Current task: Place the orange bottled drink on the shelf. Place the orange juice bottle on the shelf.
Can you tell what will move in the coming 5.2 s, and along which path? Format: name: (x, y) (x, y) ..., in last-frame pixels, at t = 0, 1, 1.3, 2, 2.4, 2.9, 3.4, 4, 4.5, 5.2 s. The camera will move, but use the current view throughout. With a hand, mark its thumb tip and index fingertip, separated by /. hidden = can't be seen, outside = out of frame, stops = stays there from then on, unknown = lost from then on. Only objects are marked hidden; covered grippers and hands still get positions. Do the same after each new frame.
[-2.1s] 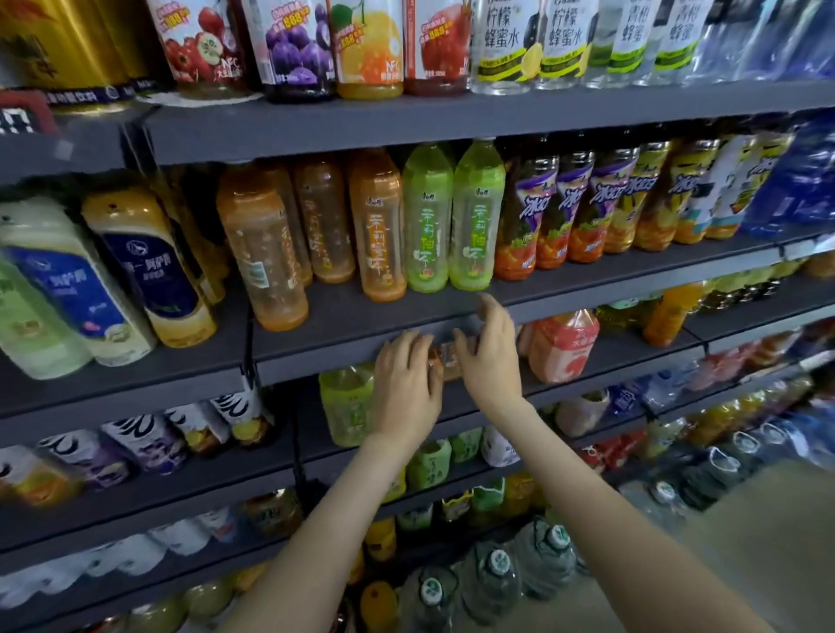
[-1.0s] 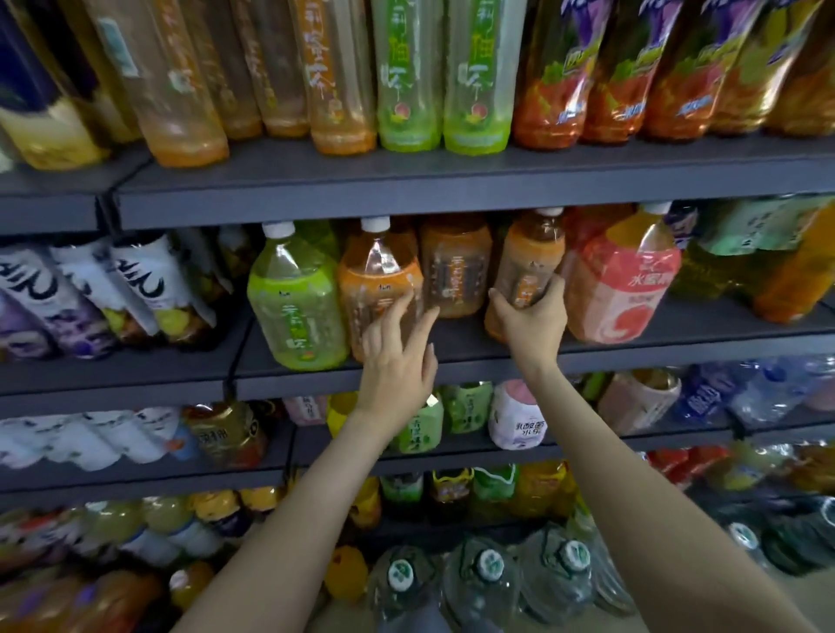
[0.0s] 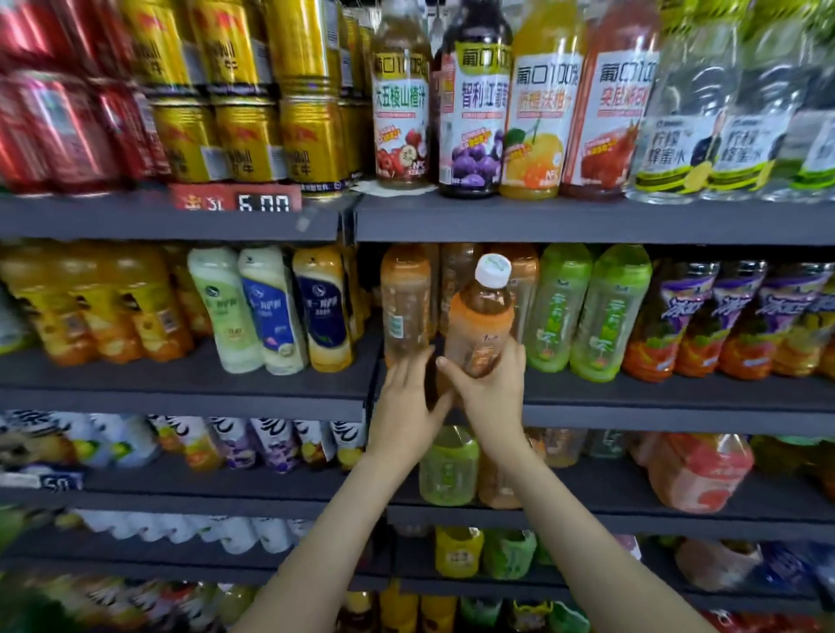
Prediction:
slim orange tea bottle with white cap: (478, 326) (455, 318) stops
orange juice bottle with yellow cap: outside outside outside outside outside outside outside (414, 484) (154, 367) (168, 302)
left hand: (449, 381)/(431, 341) (496, 409)/(490, 374) (695, 527)/(694, 497) outside outside outside outside (401, 585)/(335, 523) (168, 416)/(128, 375) (172, 342)/(170, 312)
right hand: (438, 361)/(477, 334) (521, 408)/(528, 391) (722, 526)/(725, 504) outside outside outside outside (402, 556)/(412, 494) (128, 415)/(148, 363) (161, 340)/(190, 319)

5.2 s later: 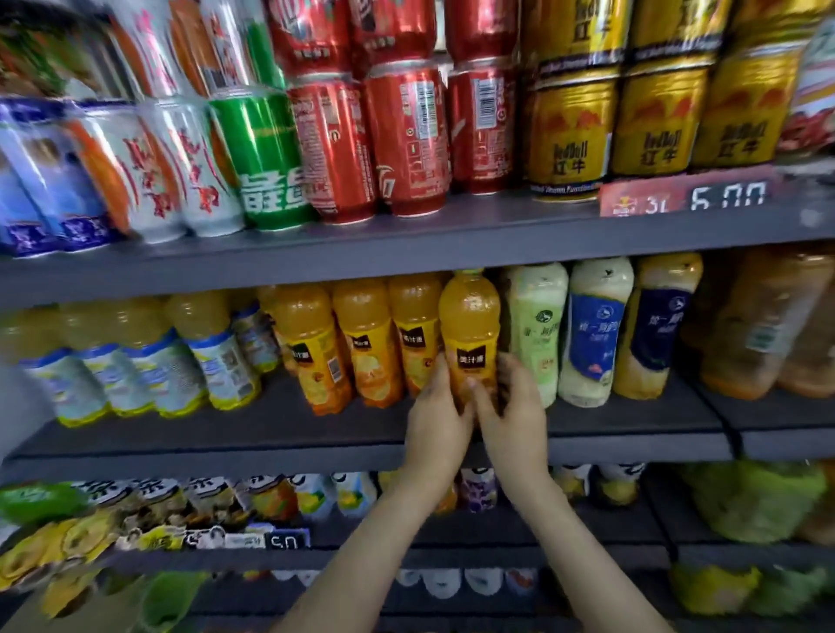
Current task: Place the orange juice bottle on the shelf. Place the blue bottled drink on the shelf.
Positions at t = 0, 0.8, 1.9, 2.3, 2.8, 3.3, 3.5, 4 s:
orange juice bottle with yellow cap: (470, 333) (337, 380) (254, 339) (253, 341) (253, 341) hidden hidden hidden
left hand: (473, 380)/(450, 344) (346, 430)/(331, 382) (287, 391)/(242, 360) (320, 512)/(314, 484) (466, 596)/(461, 570) outside outside outside
right hand: (471, 380)/(489, 350) (336, 434)/(357, 394) (317, 423)/(333, 372) (352, 522)/(356, 493) (504, 592)/(514, 555) outside outside outside

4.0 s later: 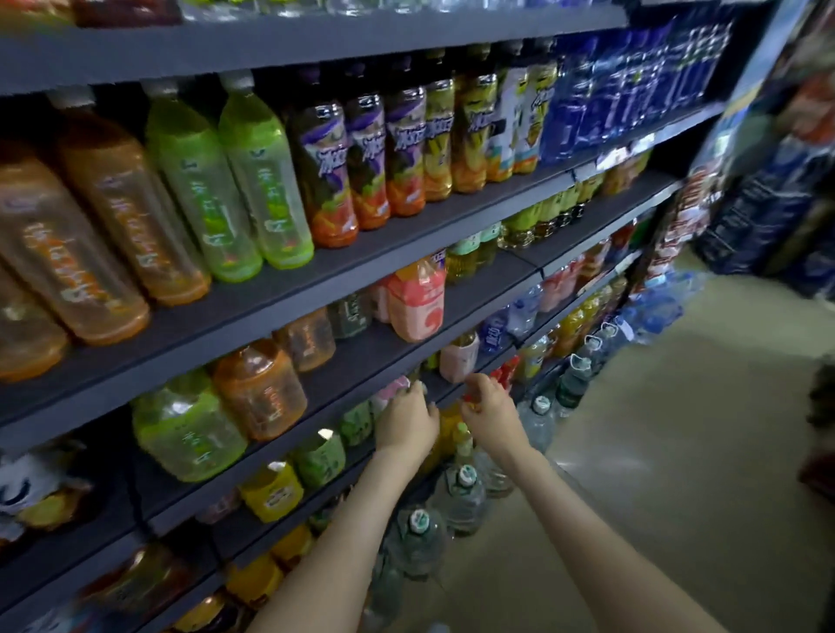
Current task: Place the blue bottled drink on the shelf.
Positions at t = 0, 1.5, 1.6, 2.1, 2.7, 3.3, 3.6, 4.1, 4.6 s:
blue drink bottle with blue cap: (493, 332) (493, 332) (493, 332) (492, 318) (615, 244) (674, 110) (648, 84) (591, 102) (594, 99)
left hand: (430, 399)/(421, 385) (538, 336)/(521, 337) (538, 339)/(521, 339) (504, 350)/(494, 346) (631, 278)/(601, 253) (672, 137)/(660, 105) (617, 134)/(598, 109) (577, 144)/(554, 111) (584, 162)/(564, 139)
right hand: (461, 401)/(462, 383) (574, 327)/(566, 321) (569, 328)/(564, 322) (490, 334)/(500, 318) (625, 270)/(618, 241) (661, 147)/(664, 124) (637, 113)/(641, 100) (592, 139)/(593, 112) (606, 146)/(609, 118)

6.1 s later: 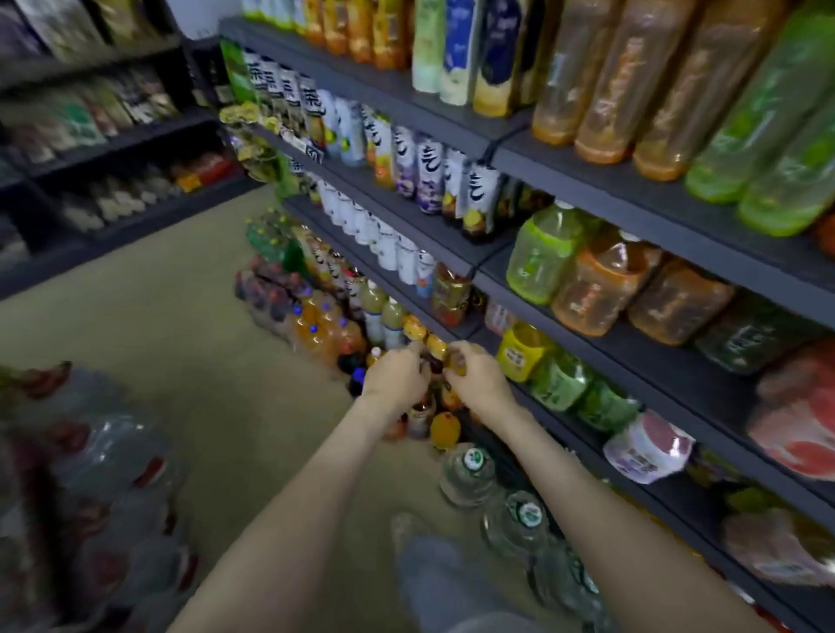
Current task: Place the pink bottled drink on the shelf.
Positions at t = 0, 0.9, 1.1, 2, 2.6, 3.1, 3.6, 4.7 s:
pink peach oolong tea bottle with white cap: (776, 546) (776, 546) (776, 546) (776, 546) (776, 546) (776, 546) (789, 545) (672, 524)
left hand: (424, 361)/(422, 356) (354, 294)/(359, 287) (388, 318)/(396, 311) (532, 432)/(535, 413) (673, 538)/(671, 507) (792, 615)/(771, 550) (754, 557)/(751, 511) (628, 494)/(635, 469)
right hand: (447, 365)/(447, 346) (379, 323)/(393, 317) (408, 348)/(426, 341) (574, 474)/(604, 469) (720, 593)/(748, 583) outside (766, 561)/outside (655, 549)/(686, 514)

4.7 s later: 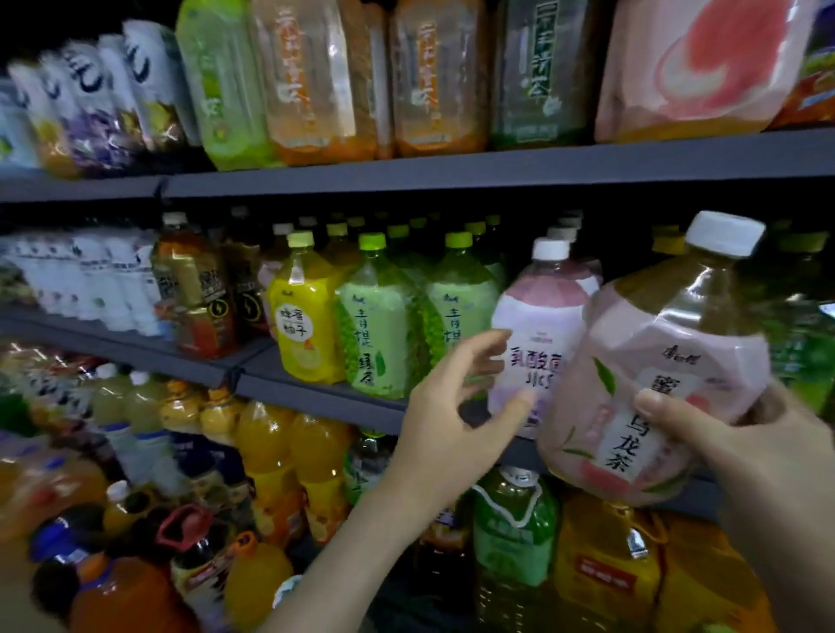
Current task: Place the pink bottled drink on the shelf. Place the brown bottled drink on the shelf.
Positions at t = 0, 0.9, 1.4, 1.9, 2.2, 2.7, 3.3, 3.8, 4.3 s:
pink peach oolong tea bottle with white cap: (652, 378) (228, 321) (242, 306) (243, 308) (243, 308) hidden hidden hidden hidden
left hand: (538, 394)/(521, 335) (222, 340)/(213, 307) (236, 333)/(207, 278) (295, 351)/(283, 304) (403, 359)/(405, 309) (569, 378)/(589, 344) outside unknown
right hand: (663, 442)/(661, 357) (230, 337)/(262, 293) (272, 359)/(257, 299) (319, 351)/(320, 302) (426, 356)/(446, 311) (608, 381)/(621, 346) outside unknown

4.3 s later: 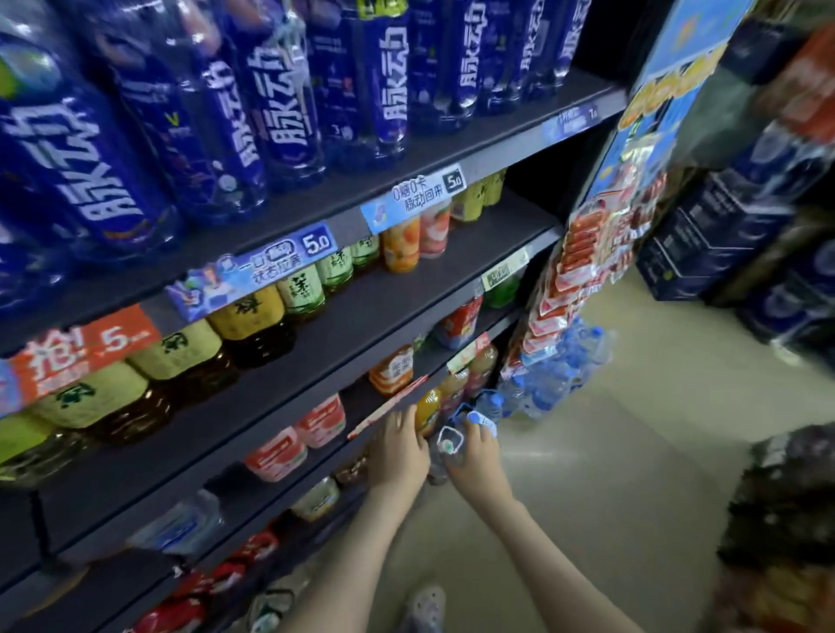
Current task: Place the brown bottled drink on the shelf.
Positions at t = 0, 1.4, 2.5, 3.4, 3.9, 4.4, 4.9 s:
brown jasmine honey tea bottle with white label: (391, 369) (390, 351) (461, 351) (391, 350) (400, 356) stops
left hand: (415, 432)/(411, 402) (396, 372)/(362, 360) (448, 378)/(453, 367) (395, 377)/(371, 362) (419, 364)/(379, 370) (429, 345)/(416, 332) (482, 323)/(472, 308)
right hand: (448, 463)/(457, 448) (391, 382)/(392, 337) (450, 383)/(448, 344) (398, 371)/(405, 328) (424, 349)/(426, 320) (451, 331)/(484, 287) (488, 299)/(514, 276)

